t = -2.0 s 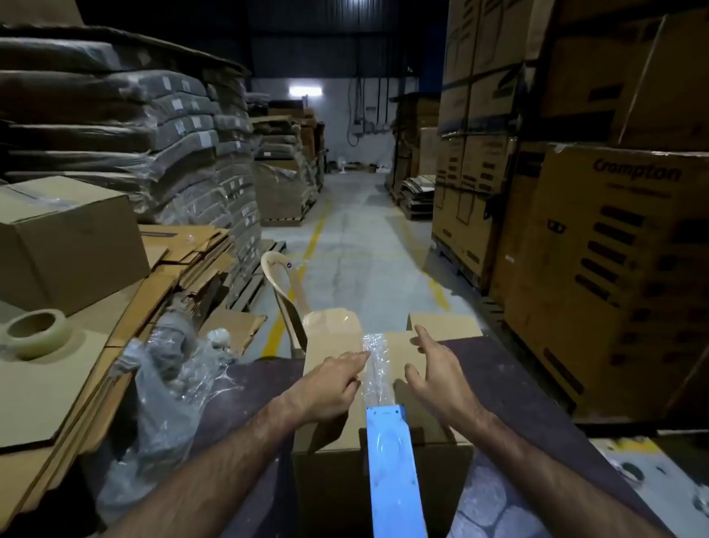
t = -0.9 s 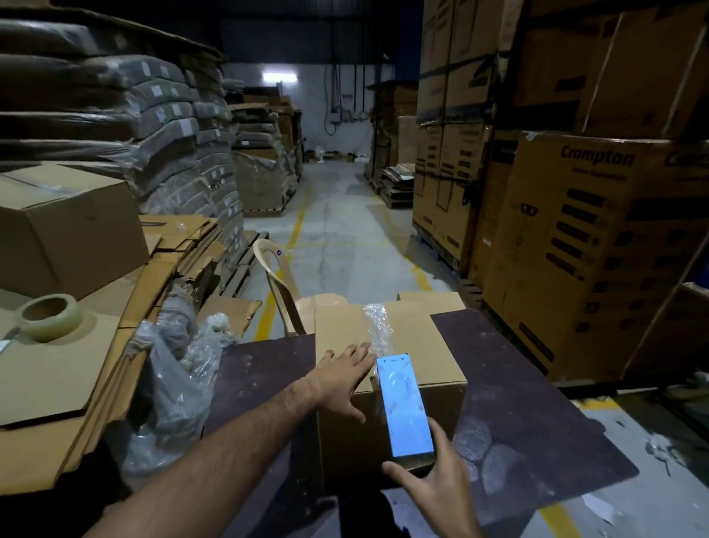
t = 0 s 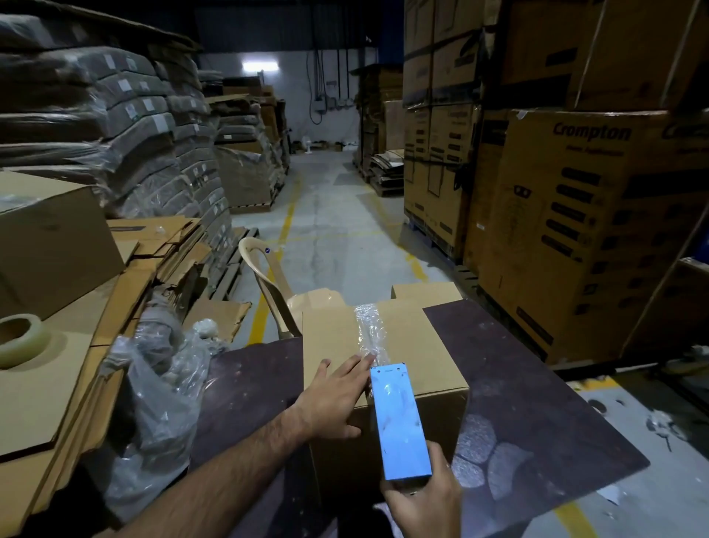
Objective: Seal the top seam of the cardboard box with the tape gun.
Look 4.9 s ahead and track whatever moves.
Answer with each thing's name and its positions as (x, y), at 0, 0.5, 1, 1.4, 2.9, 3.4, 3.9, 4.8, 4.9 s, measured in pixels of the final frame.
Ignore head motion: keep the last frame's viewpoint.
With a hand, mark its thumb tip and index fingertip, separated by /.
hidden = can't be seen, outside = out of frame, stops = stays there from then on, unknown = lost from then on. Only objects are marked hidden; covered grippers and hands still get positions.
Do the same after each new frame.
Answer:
blue tape gun: (400, 425) (401, 426) (407, 420) (409, 426) (416, 495) (416, 514) (417, 534) (398, 484) (399, 483)
left hand: (359, 425)/(378, 359) (362, 424)/(381, 362) (361, 424)/(375, 362) (369, 422)/(382, 359) (371, 426)/(390, 359) (373, 425)/(391, 359) (390, 394)/(390, 358) (382, 383)/(385, 354) (383, 383)/(386, 354)
right hand: (375, 482)/(407, 446) (377, 486)/(409, 449) (403, 477)/(423, 436) (383, 477)/(415, 446) outside/(425, 524) unknown

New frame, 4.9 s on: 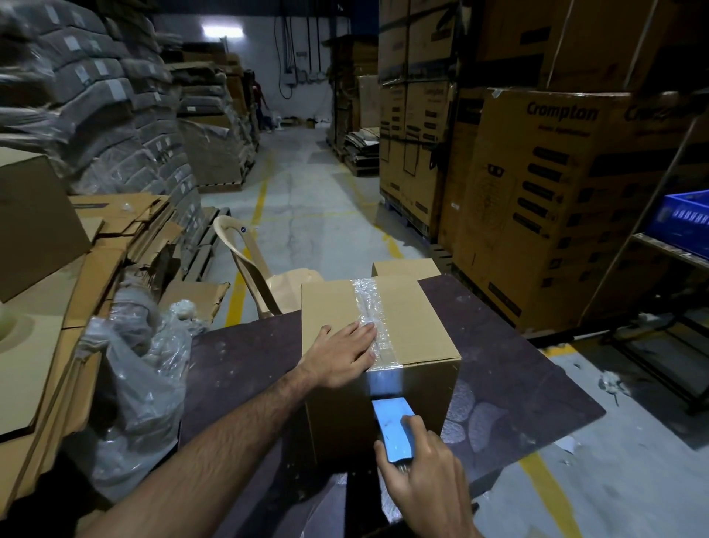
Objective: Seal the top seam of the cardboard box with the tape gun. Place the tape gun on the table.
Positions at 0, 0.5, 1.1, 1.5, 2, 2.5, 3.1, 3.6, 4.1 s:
blue tape gun: (395, 438) (411, 447) (433, 453) (472, 408) (518, 365) (516, 363) (509, 364) (510, 372) (511, 375)
left hand: (375, 350)/(376, 323) (372, 348)/(371, 322) (374, 348)/(370, 322) (409, 364)/(410, 351) (496, 368)/(491, 401) (485, 367)/(487, 385) (480, 378)/(481, 393) (471, 388)/(482, 393) (477, 389)/(485, 394)
right hand: (370, 440)/(396, 406) (419, 418)/(418, 429) (424, 436)/(436, 433) (453, 421)/(472, 402) (492, 400)/(518, 368) (519, 409)/(496, 380) (503, 398)/(498, 390) (510, 407)/(511, 371) (518, 392)/(507, 377)

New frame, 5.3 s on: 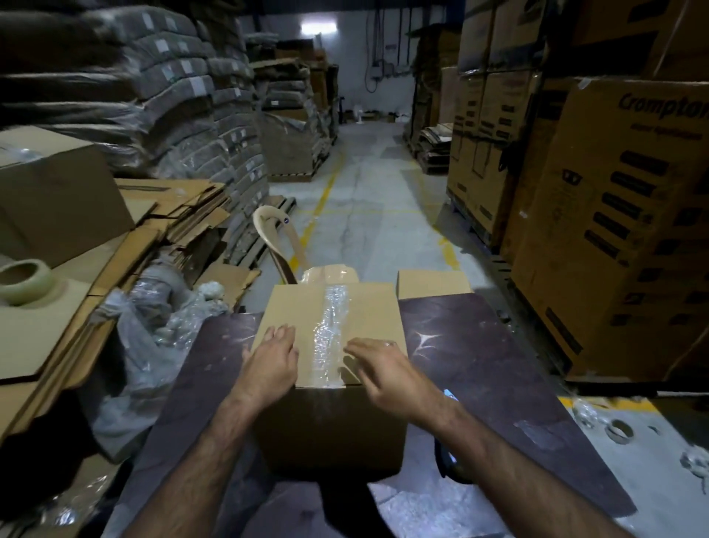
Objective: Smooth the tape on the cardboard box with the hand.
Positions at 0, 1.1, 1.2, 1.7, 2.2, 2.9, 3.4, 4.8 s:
left hand: (296, 343)/(292, 322) (293, 348)/(290, 322) (292, 347)/(289, 321) (292, 347)/(289, 321) (290, 347)/(288, 321) (292, 348)/(287, 322) (293, 348)/(288, 320) (315, 361)/(325, 350)
right hand: (354, 361)/(343, 341) (316, 366)/(313, 347) (312, 357)/(312, 339) (304, 380)/(303, 366) (314, 402)/(316, 385) (317, 370)/(321, 365) (320, 381)/(317, 381) (342, 363)/(336, 357)

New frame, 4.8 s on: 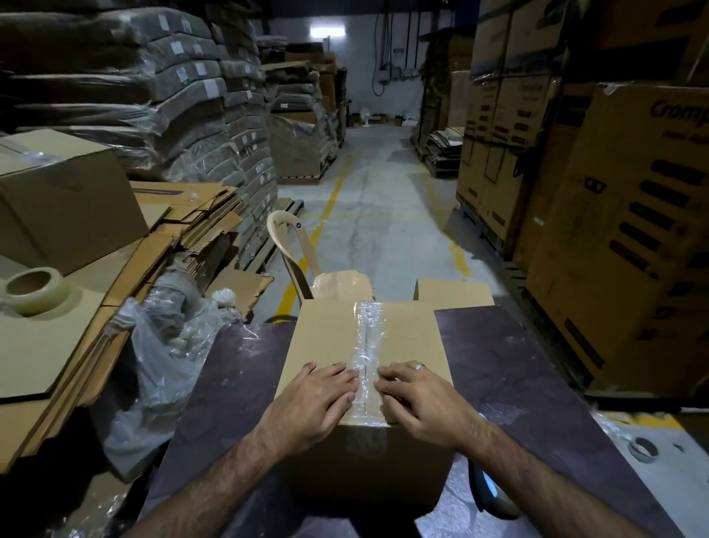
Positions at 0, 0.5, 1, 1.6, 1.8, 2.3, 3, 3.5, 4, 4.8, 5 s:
left hand: (355, 391)/(361, 376) (362, 431)/(362, 383) (350, 459)/(357, 396) (351, 474)/(359, 400) (355, 460)/(358, 397) (345, 419)/(358, 393) (342, 422)/(357, 396) (344, 423)/(358, 397) (341, 420)/(357, 396) (358, 457)/(356, 403) (357, 449)/(355, 403)
right hand: (385, 394)/(375, 385) (373, 429)/(385, 402) (371, 436)/(389, 405) (381, 467)/(386, 410) (377, 451)/(387, 411) (372, 428)/(390, 416) (355, 450)/(390, 419) (381, 447)/(397, 413) (363, 436)/(402, 424) (378, 434)/(399, 412) (377, 427)/(399, 412)

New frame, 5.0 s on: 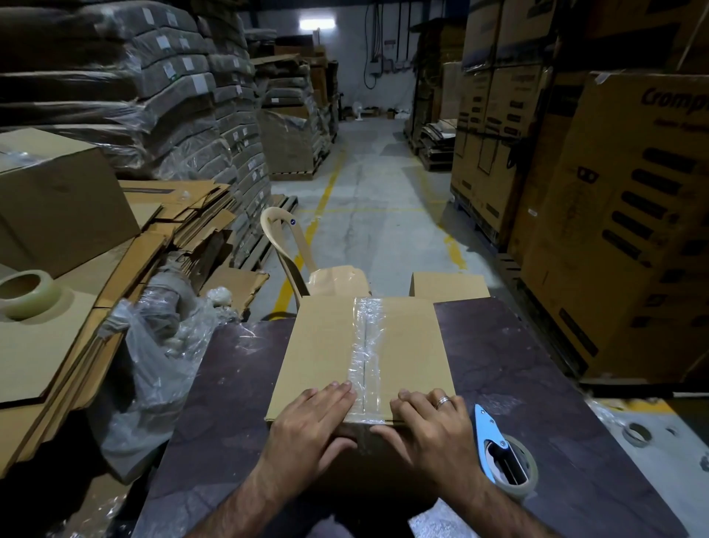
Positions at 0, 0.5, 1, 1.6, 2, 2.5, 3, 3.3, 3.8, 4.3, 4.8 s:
left hand: (356, 443)/(353, 397) (353, 443)/(352, 397) (346, 462)/(352, 398) (347, 466)/(356, 403) (331, 466)/(349, 400) (332, 465)/(346, 402) (331, 461)/(344, 402) (332, 462)/(345, 402) (355, 441)/(342, 396) (359, 450)/(342, 398) (344, 409)/(351, 385)
right hand: (375, 421)/(397, 406) (374, 425)/(396, 406) (370, 442)/(397, 405) (362, 432)/(395, 411) (363, 454)/(394, 404) (362, 461)/(393, 406) (344, 438)/(386, 412) (347, 420)/(385, 417) (373, 435)/(387, 401) (374, 443)/(389, 401) (378, 430)/(378, 403)

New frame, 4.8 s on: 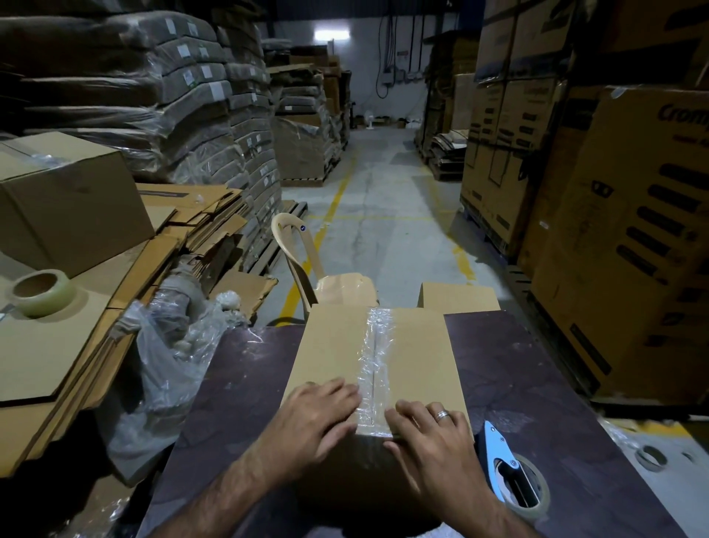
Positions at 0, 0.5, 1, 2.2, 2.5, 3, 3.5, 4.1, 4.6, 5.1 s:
left hand: (353, 421)/(360, 397) (358, 429)/(365, 415) (359, 400)/(372, 376) (351, 421)/(356, 428) (345, 411)/(358, 416) (350, 399)/(374, 365) (344, 421)/(369, 406) (360, 464)/(361, 415) (363, 460)/(361, 412) (364, 451)/(362, 413)
right hand: (387, 445)/(388, 416) (386, 446)/(377, 426) (381, 396)/(369, 376) (393, 437)/(382, 440) (390, 423)/(379, 427) (390, 404)/(374, 372) (381, 437)/(380, 423) (380, 444)/(388, 414) (386, 472)/(385, 420) (395, 489)/(387, 424)

